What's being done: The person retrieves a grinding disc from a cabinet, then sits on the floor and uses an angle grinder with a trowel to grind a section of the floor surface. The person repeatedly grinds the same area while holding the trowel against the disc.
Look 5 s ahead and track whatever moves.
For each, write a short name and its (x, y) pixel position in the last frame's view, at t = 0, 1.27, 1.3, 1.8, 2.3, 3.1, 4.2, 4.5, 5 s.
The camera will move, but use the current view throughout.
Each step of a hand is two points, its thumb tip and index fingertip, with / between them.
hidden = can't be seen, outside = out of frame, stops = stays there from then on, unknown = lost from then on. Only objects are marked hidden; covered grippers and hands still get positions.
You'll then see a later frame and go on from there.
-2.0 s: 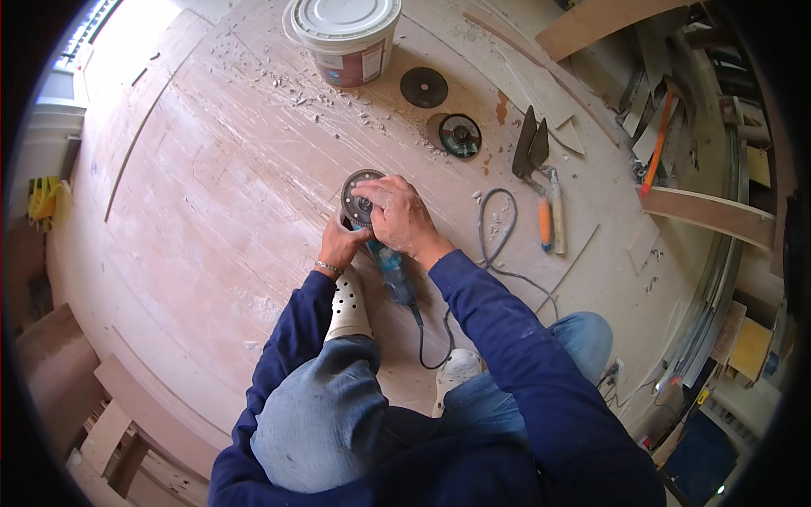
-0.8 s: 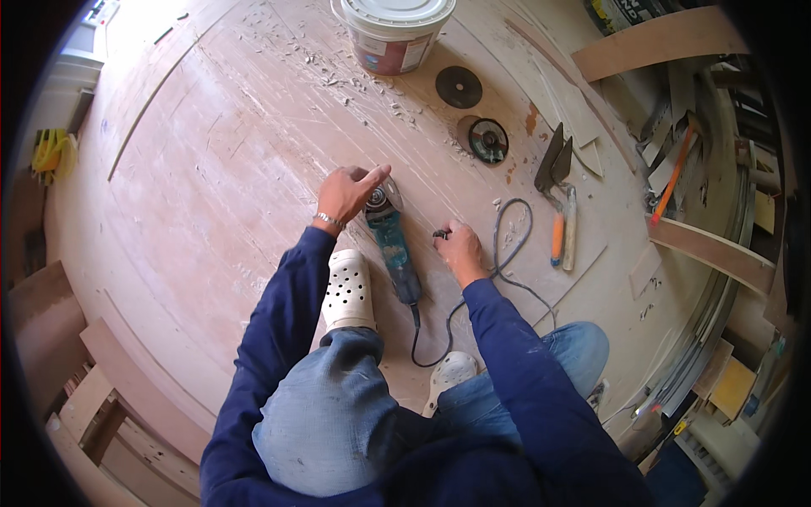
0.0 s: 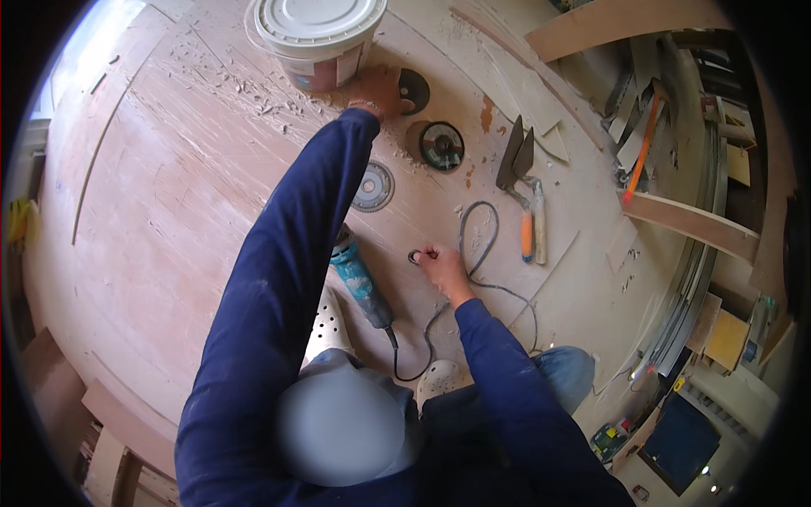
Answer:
dark flat abrasive disc: (407, 91) (311, 236) (306, 236) (258, 254) (290, 250) (321, 244) (317, 245) (324, 234) (324, 235)
small metal lock nut: (416, 257) hidden hidden hidden hidden (369, 200) (333, 223) stops
left hand: (409, 102)/(396, 74) (298, 219)/(302, 215) (290, 221)/(295, 216) (251, 247)/(256, 242) (280, 235)/(285, 229) (315, 223)/(315, 225) (359, 249)/(328, 232) stops
right hand: (417, 256)/(422, 255) (362, 188)/(367, 180) (362, 191)/(366, 183) (329, 225)/(336, 206) (344, 211)/(348, 217) (376, 199)/(374, 190) (341, 229)/(327, 216) (343, 231)/(330, 211) (345, 235)/(336, 207)

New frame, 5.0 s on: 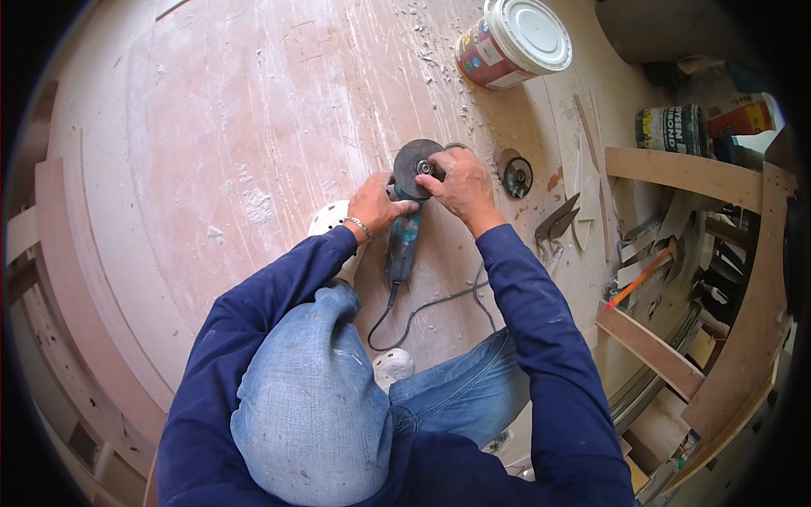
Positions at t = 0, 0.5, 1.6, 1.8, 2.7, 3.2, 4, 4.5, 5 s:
small metal lock nut: (424, 167) (423, 168) (424, 168) (426, 168) (425, 168) (424, 168) (424, 168) (424, 168) (402, 175)
right hand: (423, 183)/(431, 159) (427, 184)/(434, 162) (424, 182)/(431, 159) (428, 179)/(433, 157) (424, 178)/(430, 156) (421, 185)/(431, 160) (424, 186)/(433, 166) (425, 177)/(435, 168) (418, 161)/(439, 141)

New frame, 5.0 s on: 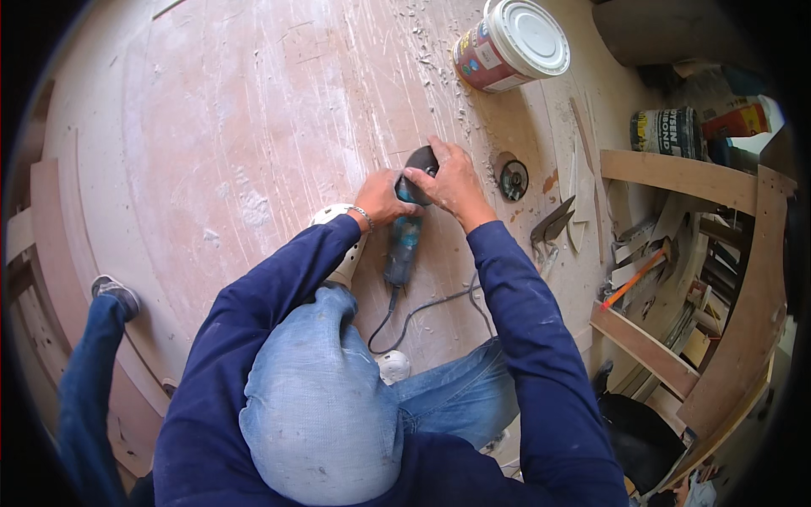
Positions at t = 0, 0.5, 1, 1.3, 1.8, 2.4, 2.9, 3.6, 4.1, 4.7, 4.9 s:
teal angle grinder: (405, 228) (415, 230) (349, 254) (356, 261) (355, 260) (354, 256) (345, 244) (345, 247) (346, 236) (594, 354) (587, 392)
dark flat abrasive disc: (422, 169) (446, 179) (351, 194) (338, 204) (351, 209) (351, 195) (338, 179) (340, 181) (337, 160) (648, 327) (636, 374)
small metal lock nut: (397, 178) (375, 186) (352, 194) (340, 204) (346, 200) (355, 196) hidden hidden (335, 158) (648, 323) (637, 371)
left hand: (418, 211)/(402, 182) (436, 209)/(418, 182) (355, 229)/(341, 204) (363, 232)/(336, 200) (370, 233)/(349, 208) (368, 227)/(353, 202) (354, 214)/(355, 189) (361, 221)/(351, 187) (355, 200)/(357, 185) (514, 288)/(524, 262) (529, 301)/(536, 275)
right hand: (413, 164)/(434, 145) (446, 173)/(463, 167) (350, 181)/(361, 171) (341, 188)/(357, 194) (315, 182)/(340, 175) (333, 177)/(346, 153) (335, 211)/(317, 171) (334, 204)/(324, 165) (371, 222)/(374, 220) (591, 355)/(574, 330) (587, 397)/(573, 374)

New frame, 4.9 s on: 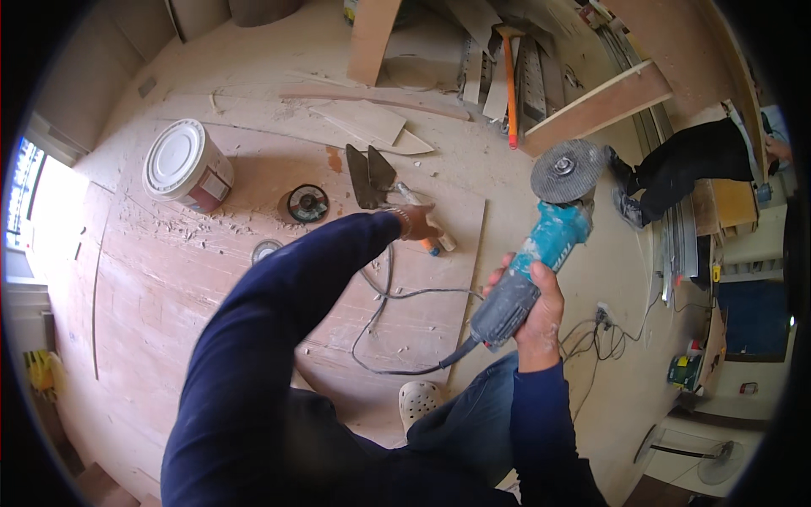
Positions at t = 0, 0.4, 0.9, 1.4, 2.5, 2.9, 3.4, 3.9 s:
teal angle grinder: (537, 257) (544, 273) (413, 223) (317, 242) (241, 245) (236, 245) (238, 257) (225, 273)
dark flat abrasive disc: (566, 170) (560, 183) (389, 162) (286, 195) (207, 241) (205, 242) (207, 255) (197, 278)
wooden-handled pointed trowel: (407, 194) (408, 189) (228, 272) (200, 326) (193, 329) stops
left hand: (440, 235)/(428, 208) (429, 205)/(417, 197) (243, 300)/(243, 286) (327, 312)/(319, 293) (227, 335)/(224, 339) stops
right hand: (538, 266)/(506, 260) (540, 290)/(510, 275) (415, 220)/(394, 228) (311, 243)/(315, 249) (256, 261)/(242, 224) (251, 260)/(232, 224) (255, 272)/(237, 237) (245, 277)/(220, 252)

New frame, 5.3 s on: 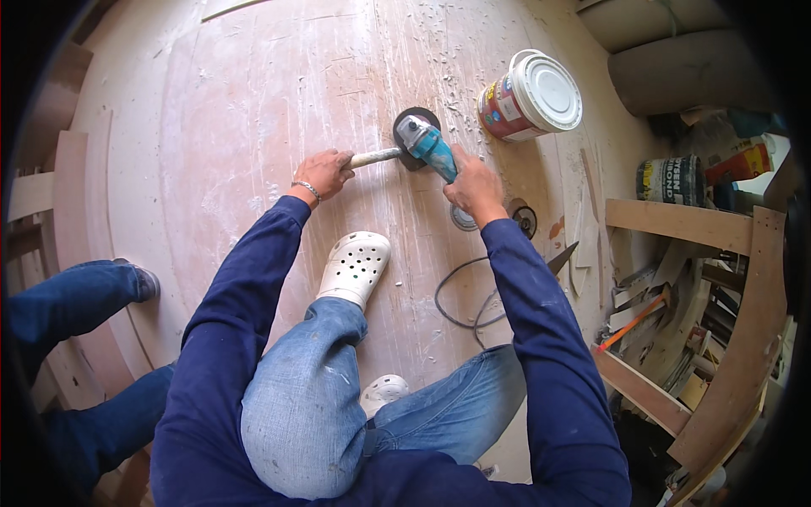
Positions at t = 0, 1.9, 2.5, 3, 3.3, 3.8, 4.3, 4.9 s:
teal angle grinder: (440, 158) (458, 188) (463, 190) (455, 172) (455, 173) (456, 166) (463, 162) (478, 184)
dark flat abrasive disc: (416, 131) (443, 151) (442, 156) (433, 139) (432, 141) (440, 132) (446, 129) (464, 146)
left hand: (351, 174)/(348, 164) (371, 189)/(363, 180) (369, 188)/(361, 179) (367, 186)/(360, 175) (366, 186)/(359, 174) (358, 183)/(353, 173) stops
right hand: (454, 185)/(456, 148) (456, 215)/(475, 180) (465, 216)/(481, 180) (459, 200)/(471, 162) (460, 200)/(472, 161) (459, 196)/(473, 158) (464, 187)/(479, 153) (472, 210)/(495, 176)

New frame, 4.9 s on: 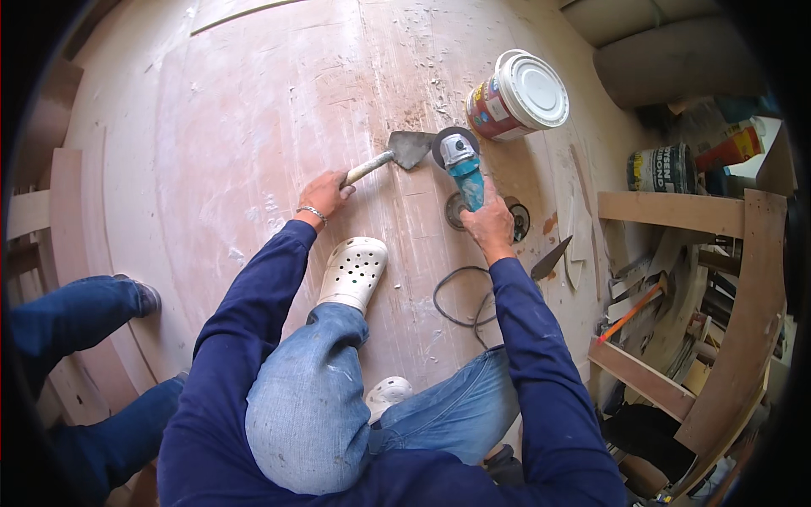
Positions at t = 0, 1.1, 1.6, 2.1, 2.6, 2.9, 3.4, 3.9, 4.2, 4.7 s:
teal angle grinder: (470, 185) (440, 156) (450, 164) (454, 190) (449, 189) (469, 177) (457, 182) (421, 180) (420, 173) (420, 173)
dark flat abrasive disc: (455, 148) (415, 128) (427, 133) (433, 156) (429, 154) (455, 141) (435, 142) (392, 145) stops
wooden-handled pointed trowel: (378, 161) (382, 159) (381, 157) (381, 158) (383, 158) (379, 157) (356, 176) stops
left hand: (352, 188)/(347, 176) (346, 174)/(348, 161) (345, 175)/(345, 163) (352, 182)/(347, 173) (356, 184)/(349, 174) (355, 183)/(346, 174) (332, 189)/(337, 207) (333, 187)/(331, 207) stops
right hand: (466, 211)/(486, 177) (455, 181)/(451, 146) (462, 191)/(464, 154) (460, 216)/(472, 177) (453, 214)/(467, 177) (466, 202)/(488, 171) (452, 204)/(472, 176) (416, 199)/(429, 180) stops

